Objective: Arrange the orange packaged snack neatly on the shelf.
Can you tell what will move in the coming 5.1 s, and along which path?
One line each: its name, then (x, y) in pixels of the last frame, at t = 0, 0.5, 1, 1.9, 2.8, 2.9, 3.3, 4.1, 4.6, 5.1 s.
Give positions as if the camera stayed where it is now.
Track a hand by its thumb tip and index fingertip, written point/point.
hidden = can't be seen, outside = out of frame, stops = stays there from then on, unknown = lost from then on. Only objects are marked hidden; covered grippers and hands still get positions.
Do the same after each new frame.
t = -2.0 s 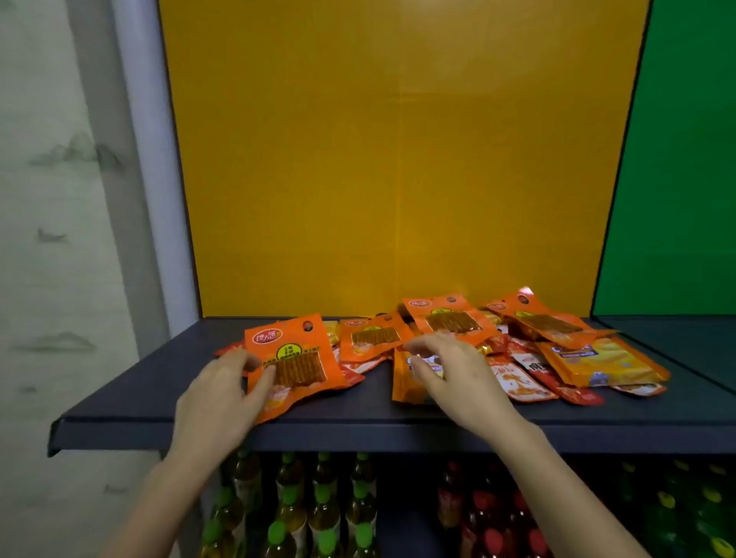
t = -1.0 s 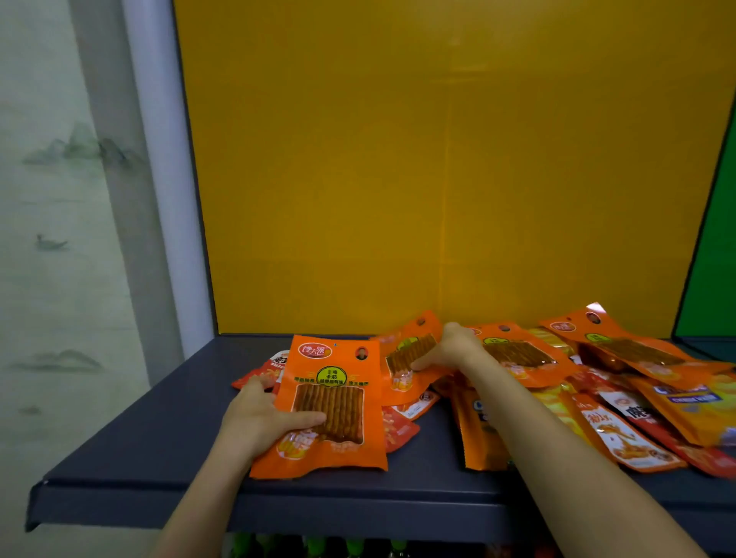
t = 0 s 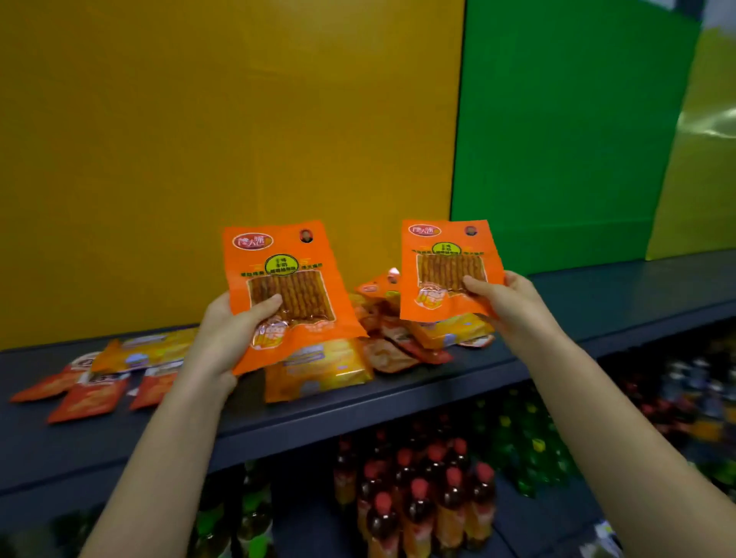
orange spicy strip packet: (287, 293) (524, 331) (553, 301) (500, 294) (495, 285) stops
orange spicy strip packet: (450, 270) (697, 311) (674, 296) (561, 284) (545, 316) stops
orange spicy strip packet: (323, 314) (323, 314) (323, 314) (323, 314) (323, 314) (323, 314) (323, 314) (324, 314) (328, 305) (339, 254)
orange spicy strip packet: (383, 288) (383, 288) (383, 288) (383, 288) (383, 288) (383, 288) (383, 288) (393, 300) (402, 299) (424, 263)
left hand: (282, 292)/(276, 280) (521, 334)/(523, 324) (560, 304)/(555, 298) (506, 291)/(486, 296) (506, 284)/(495, 285) (502, 289)/(492, 292) (454, 303)/(443, 307) (339, 306)/(302, 327) (341, 310)/(321, 310) (336, 259)/(332, 250)
right hand: (459, 281)/(463, 274) (712, 320)/(708, 313) (688, 302)/(683, 296) (578, 284)/(573, 280) (578, 304)/(572, 299) (582, 298)/(575, 293) (528, 283)/(514, 280) (396, 303)/(414, 293) (407, 297)/(420, 277) (433, 260)/(429, 257)

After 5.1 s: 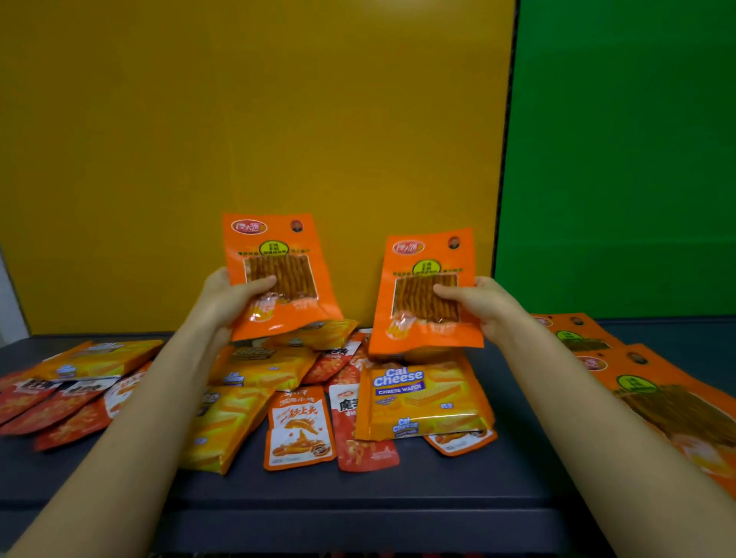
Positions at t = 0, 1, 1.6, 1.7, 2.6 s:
orange spicy strip packet: (279, 276) outside outside outside outside
orange spicy strip packet: (427, 293) outside outside outside (730, 337)
left hand: (277, 283)/(269, 270) outside outside outside outside
right hand: (432, 293)/(432, 286) outside outside outside outside

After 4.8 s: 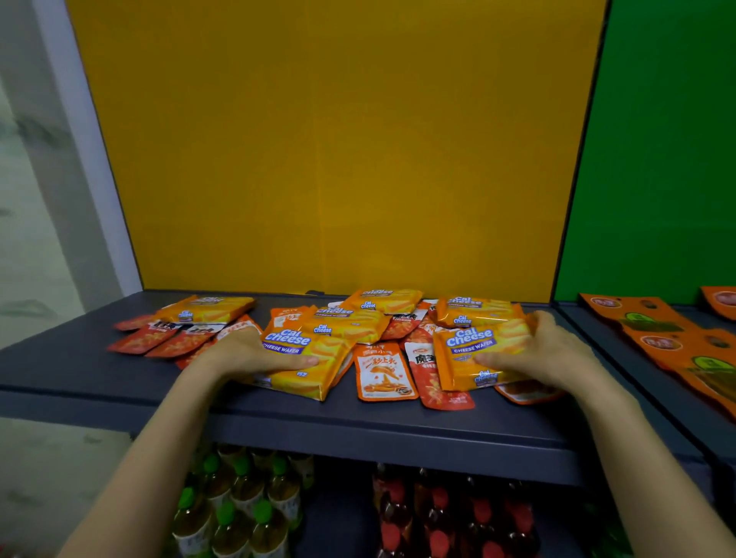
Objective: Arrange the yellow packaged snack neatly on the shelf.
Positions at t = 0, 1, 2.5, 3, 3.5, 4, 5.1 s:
yellow Cal Cheese wafer pack: (301, 359) (361, 294) outside outside outside outside hidden
yellow Cal Cheese wafer pack: (483, 353) (600, 328) outside outside outside outside hidden
left hand: (320, 360)/(284, 361) (359, 283)/(350, 287) outside outside outside outside outside
right hand: (472, 357)/(525, 320) (623, 326)/(633, 329) outside outside outside outside outside

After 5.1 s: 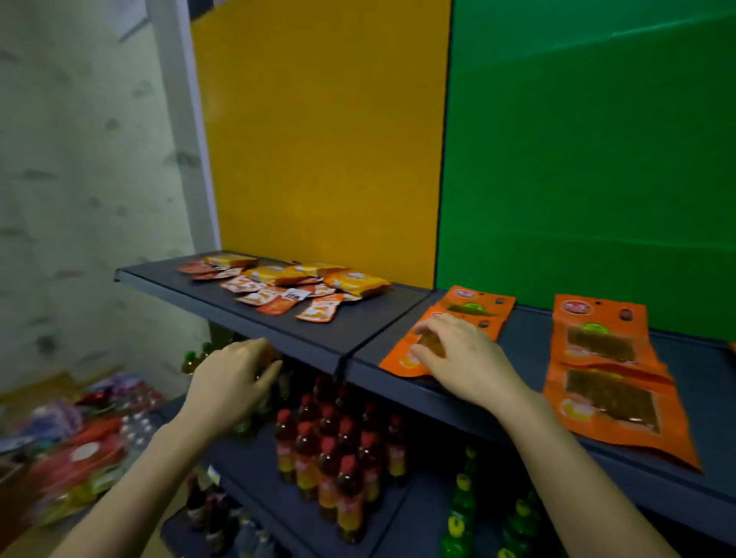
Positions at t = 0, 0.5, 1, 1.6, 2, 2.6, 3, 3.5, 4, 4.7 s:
yellow Cal Cheese wafer pack: (276, 275) (276, 275) (276, 275) (276, 274) (275, 274) (248, 239) (289, 234) (437, 314) outside outside
yellow Cal Cheese wafer pack: (357, 282) (357, 282) (357, 282) (362, 284) (367, 286) (371, 260) (368, 270) (562, 460) hidden outside
left hand: (284, 354)/(276, 348) (178, 329)/(174, 325) (229, 275)/(227, 272) (273, 267)/(261, 263) (272, 270)/(268, 272) (256, 238)/(251, 236) (292, 229)/(292, 228) (424, 300)/(443, 297) outside/(734, 434) outside
right hand: (412, 336)/(410, 321) (289, 314)/(295, 306) (331, 270)/(342, 264) (350, 272)/(381, 281) (347, 275)/(381, 287) (356, 253)/(373, 263) (361, 269)/(363, 275) (577, 474)/(564, 496) unknown

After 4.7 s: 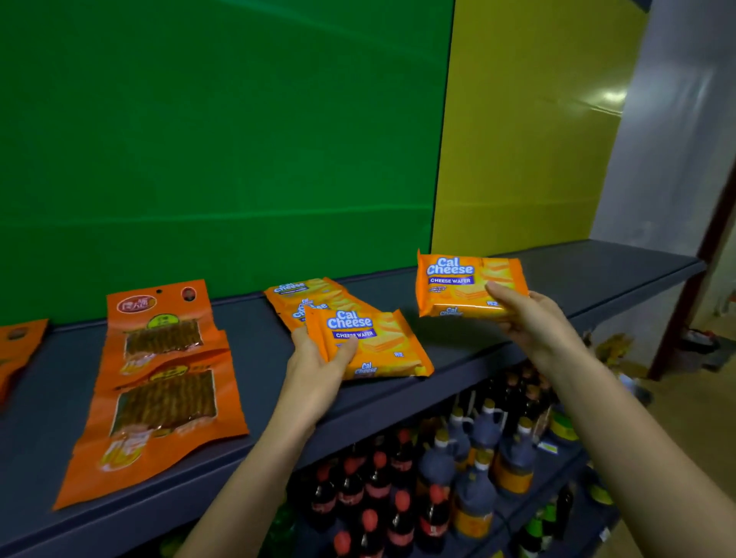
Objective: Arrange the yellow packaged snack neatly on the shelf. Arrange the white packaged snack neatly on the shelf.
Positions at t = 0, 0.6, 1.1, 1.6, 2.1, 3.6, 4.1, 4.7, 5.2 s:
yellow Cal Cheese wafer pack: (471, 285) (416, 277) (389, 277) stops
left hand: (354, 335)/(326, 323) (365, 336)/(315, 337) (333, 296)/(303, 293) (288, 310)/(263, 309) outside unknown
right hand: (485, 283)/(490, 286) (429, 269)/(430, 271) (407, 265)/(414, 275) (394, 257)/(388, 251) (234, 348)/(217, 338) unknown

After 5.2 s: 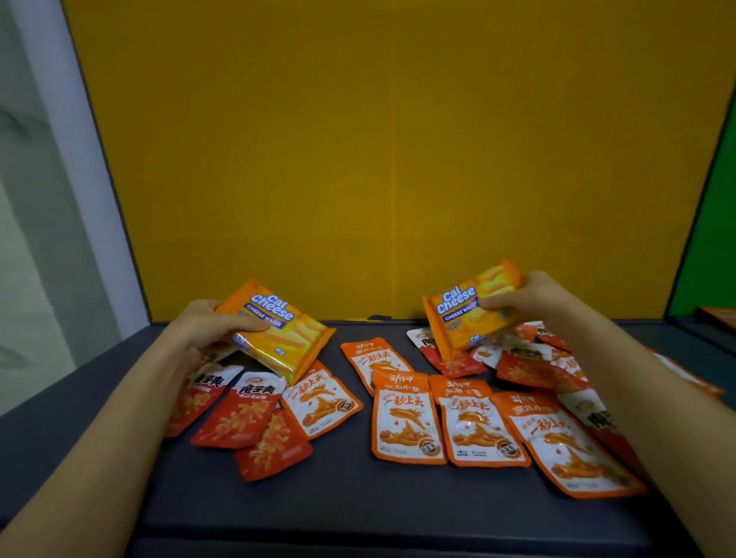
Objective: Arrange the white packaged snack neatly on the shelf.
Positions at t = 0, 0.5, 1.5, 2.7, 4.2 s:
yellow Cal Cheese wafer pack: (274, 329) (370, 261) outside outside outside
yellow Cal Cheese wafer pack: (474, 307) (639, 277) hidden outside outside
left hand: (268, 328)/(251, 323) (357, 250)/(346, 249) outside outside outside
right hand: (482, 305)/(491, 296) (660, 268)/(661, 267) unknown

